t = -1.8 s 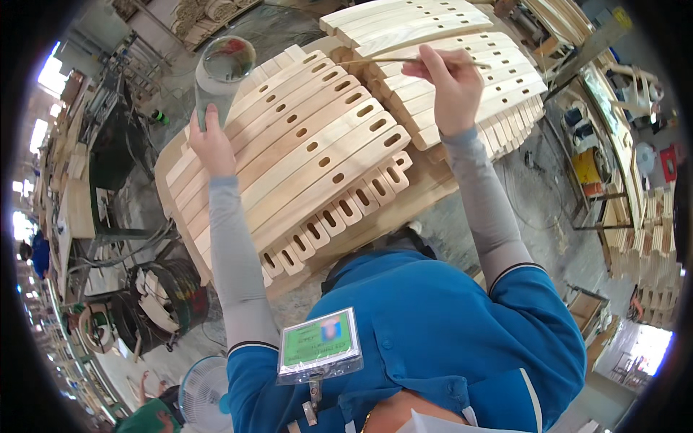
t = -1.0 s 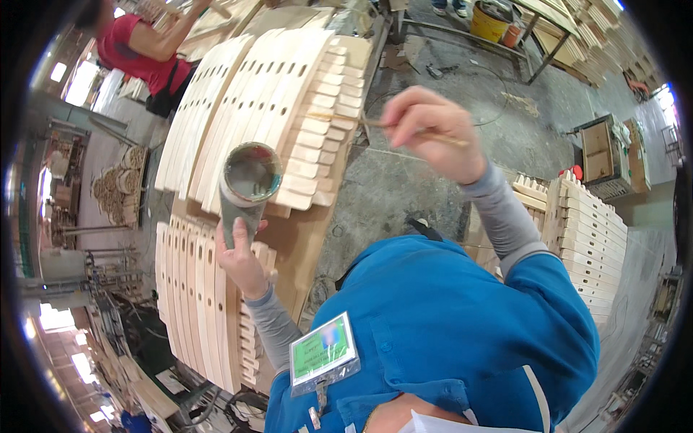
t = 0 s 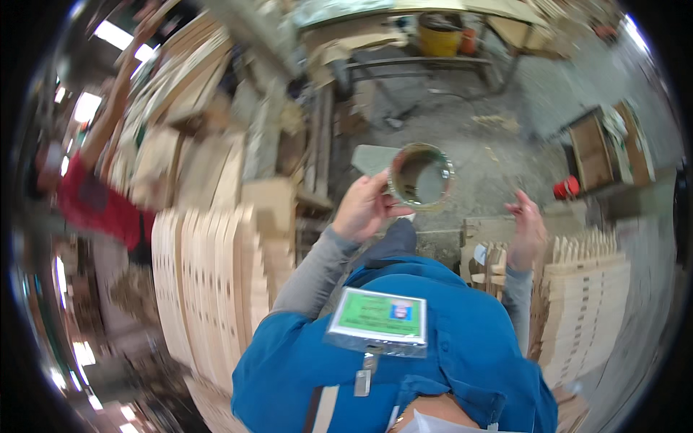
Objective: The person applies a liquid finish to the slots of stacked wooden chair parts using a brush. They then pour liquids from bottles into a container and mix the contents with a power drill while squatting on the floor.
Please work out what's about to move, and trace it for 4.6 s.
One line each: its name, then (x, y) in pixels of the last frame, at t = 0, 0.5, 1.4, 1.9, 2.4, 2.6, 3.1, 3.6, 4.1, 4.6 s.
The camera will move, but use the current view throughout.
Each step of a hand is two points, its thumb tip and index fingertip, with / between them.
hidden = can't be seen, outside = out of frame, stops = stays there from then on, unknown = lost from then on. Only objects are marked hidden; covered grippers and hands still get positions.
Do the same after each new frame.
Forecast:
grey cup with flat handle: (415, 174) (509, 76) (601, 56) (616, 48) (615, 44) (617, 45) (621, 43) (622, 31) hidden hidden
thin stick brush: (505, 182) (561, 97) (588, 34) (605, 26) (610, 30) (613, 32) (618, 33) hidden hidden hidden
flat wooden stirring stick: hidden hidden (643, 152) (643, 152) (643, 152) (643, 152) (647, 149) hidden (622, 48) (626, 47)
left hand: (386, 170)/(403, 168) (500, 57)/(507, 66) (596, 46)/(598, 51) (612, 39)/(614, 43) (613, 37)/(614, 41) (616, 39)/(616, 42) (620, 39)/(620, 41) unknown
right hand: (527, 209)/(521, 193) (530, 77)/(531, 74) (623, 114)/(619, 112) (639, 103)/(637, 101) (652, 119)/(651, 121) (653, 134)/(653, 137) (652, 135)/(652, 137) unknown

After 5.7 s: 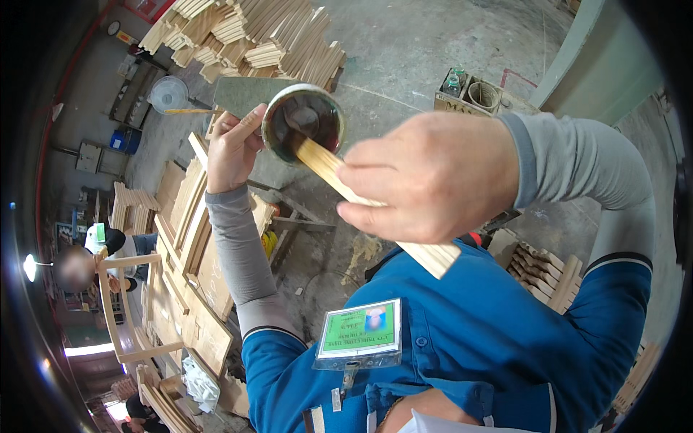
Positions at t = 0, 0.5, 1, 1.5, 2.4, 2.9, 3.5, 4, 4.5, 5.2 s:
grey cup with flat handle: (295, 119) (294, 86) (282, 94) (275, 79) (213, 283) outside outside outside outside outside
thin stick brush: (197, 111) (175, 97) (161, 123) (148, 127) (208, 428) outside outside outside outside outside
flat wooden stirring stick: (368, 202) (398, 94) (407, 118) (417, 119) (345, 149) (309, 373) (300, 428) outside (297, 426) outside
left hand: (254, 102)/(243, 126) (256, 75)/(267, 74) (238, 85)/(244, 76) (228, 80)/(232, 71) (197, 338)/(173, 329) outside outside outside outside outside
right hand: (394, 199)/(362, 191) (407, 124)/(371, 111) (400, 127)/(369, 106) (434, 101)/(403, 83) (388, 181)/(362, 148) (356, 424)/(334, 432) outside outside outside outside

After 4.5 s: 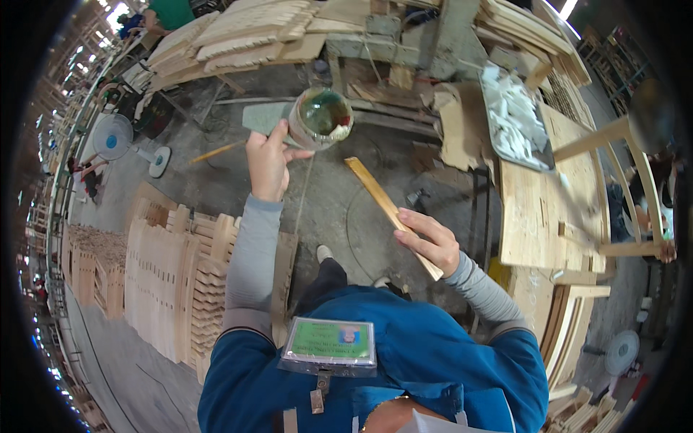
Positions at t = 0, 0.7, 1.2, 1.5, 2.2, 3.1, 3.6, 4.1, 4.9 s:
grey cup with flat handle: (312, 119) (200, 90) (215, 39) (222, 11) (215, 7) (213, 2) (214, 1) (211, 2) (216, 8)
thin stick brush: (225, 148) (162, 101) (211, 29) outside outside outside (217, 1) (216, 1) outside
flat wooden stirring stick: (393, 214) (253, 76) (203, 29) (196, 15) (192, 18) (191, 10) (192, 11) (189, 13) (193, 17)
left hand: (283, 121)/(288, 116) (181, 91)/(193, 86) (206, 36)/(215, 32) (208, 11)/(213, 10) (207, 9)/(210, 9) (206, 4)/(208, 3) (207, 4)/(208, 3) (205, 5)/(207, 4) (209, 10)/(210, 10)
right hand: (409, 242)/(402, 230) (265, 68)/(262, 70) (217, 36)/(216, 37) outside/(220, 0) outside outside (217, 2)/outside (216, 3)/outside outside

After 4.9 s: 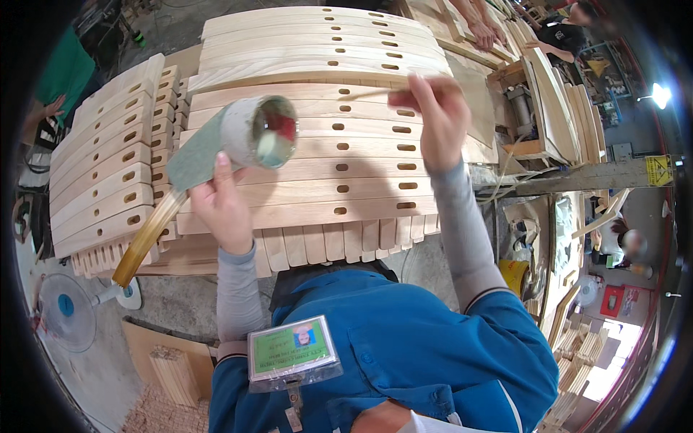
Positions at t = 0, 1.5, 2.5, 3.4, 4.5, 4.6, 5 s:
grey cup with flat handle: (247, 135) (232, 147) (233, 161) (218, 155) (267, 134) (262, 136) (307, 115)
thin stick brush: (395, 91) (368, 73) (357, 196) (353, 105) (395, 238) (406, 237) (433, 214)
flat wooden stirring stick: (157, 224) (150, 235) (141, 256) (148, 251) (169, 272) (166, 273) (184, 242)
left hand: (218, 156)/(211, 142) (204, 168)/(195, 152) (195, 189)/(186, 169) (190, 183)/(179, 168) (231, 173)/(218, 148) (229, 173)/(216, 148) (266, 143)/(253, 118)
right hand: (415, 80)/(415, 87) (355, 74)/(368, 80) (348, 199)/(356, 192) (340, 106)/(351, 108) (403, 239)/(408, 243) (420, 240)/(426, 245) (435, 212)/(454, 206)

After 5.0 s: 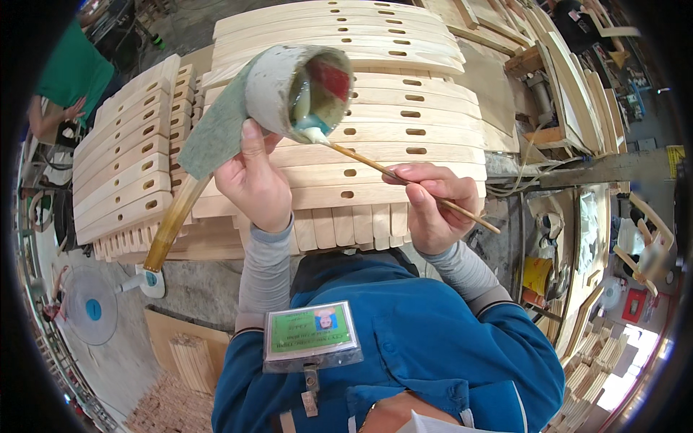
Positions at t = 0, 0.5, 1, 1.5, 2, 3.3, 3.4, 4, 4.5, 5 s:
grey cup with flat handle: (284, 97) (275, 101) (268, 99) (278, 95) (289, 92) (289, 84) (278, 87) (275, 96) (284, 94) (285, 90)
thin stick brush: (409, 184) (448, 57) (437, 49) (440, 51) (482, 62) (428, 133) (454, 84) (425, 67) (450, 69) (483, 79)
flat wooden stirring stick: (179, 211) (191, 184) (183, 183) (187, 178) (188, 176) (193, 194) (193, 192) (192, 191) (201, 174) (194, 183)
left hand: (247, 124)/(237, 105) (245, 122)/(235, 109) (236, 121)/(228, 107) (246, 115)/(236, 101) (255, 112)/(249, 98) (255, 113)/(243, 98) (250, 115)/(239, 100) (240, 123)/(229, 109) (248, 116)/(248, 102) (249, 120)/(248, 107)
right hand: (413, 182)/(430, 174) (445, 47)/(445, 51) (424, 45)/(432, 48) (425, 47)/(438, 52) (477, 62)/(476, 57) (449, 136)/(456, 131) (470, 85)/(468, 87) (422, 64)/(429, 66) (433, 63)/(443, 67) (479, 78)/(480, 73)

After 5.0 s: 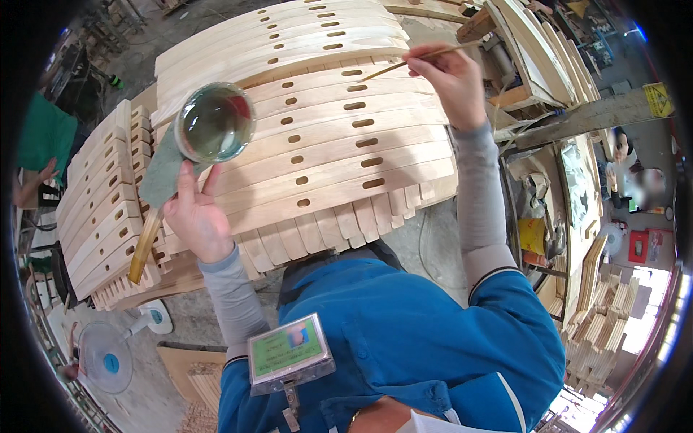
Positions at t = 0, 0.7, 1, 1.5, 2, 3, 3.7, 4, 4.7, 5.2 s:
grey cup with flat handle: (209, 128) (204, 115) (199, 118) (188, 122) (209, 101) (216, 133) (215, 130) (215, 141) (305, 189) (435, 305)
thin stick brush: (417, 60) (358, 103) (357, 111) (363, 168) (364, 161) (368, 80) (368, 76) (434, 93) (520, 188) (465, 183)
flat wooden stirring stick: (148, 237) (128, 264) (124, 269) (124, 279) (137, 257) (157, 237) (150, 241) (151, 266) (205, 275) (507, 170)
left hand: (182, 167)/(179, 154) (170, 170)/(156, 149) (167, 169)/(154, 147) (155, 183)/(151, 156) (178, 160)/(165, 140) (189, 168)/(181, 154) (187, 168)/(180, 155) (191, 182)/(180, 167) (258, 223)/(268, 189) (420, 284)/(430, 231)
right hand: (412, 59)/(413, 54) (342, 110)/(347, 101) (356, 108)/(364, 97) (357, 182)/(370, 174) (377, 163)/(390, 154) (357, 80)/(367, 80) (354, 78)/(365, 79) (429, 93)/(430, 87) (513, 194)/(514, 192) (476, 185)/(483, 178)

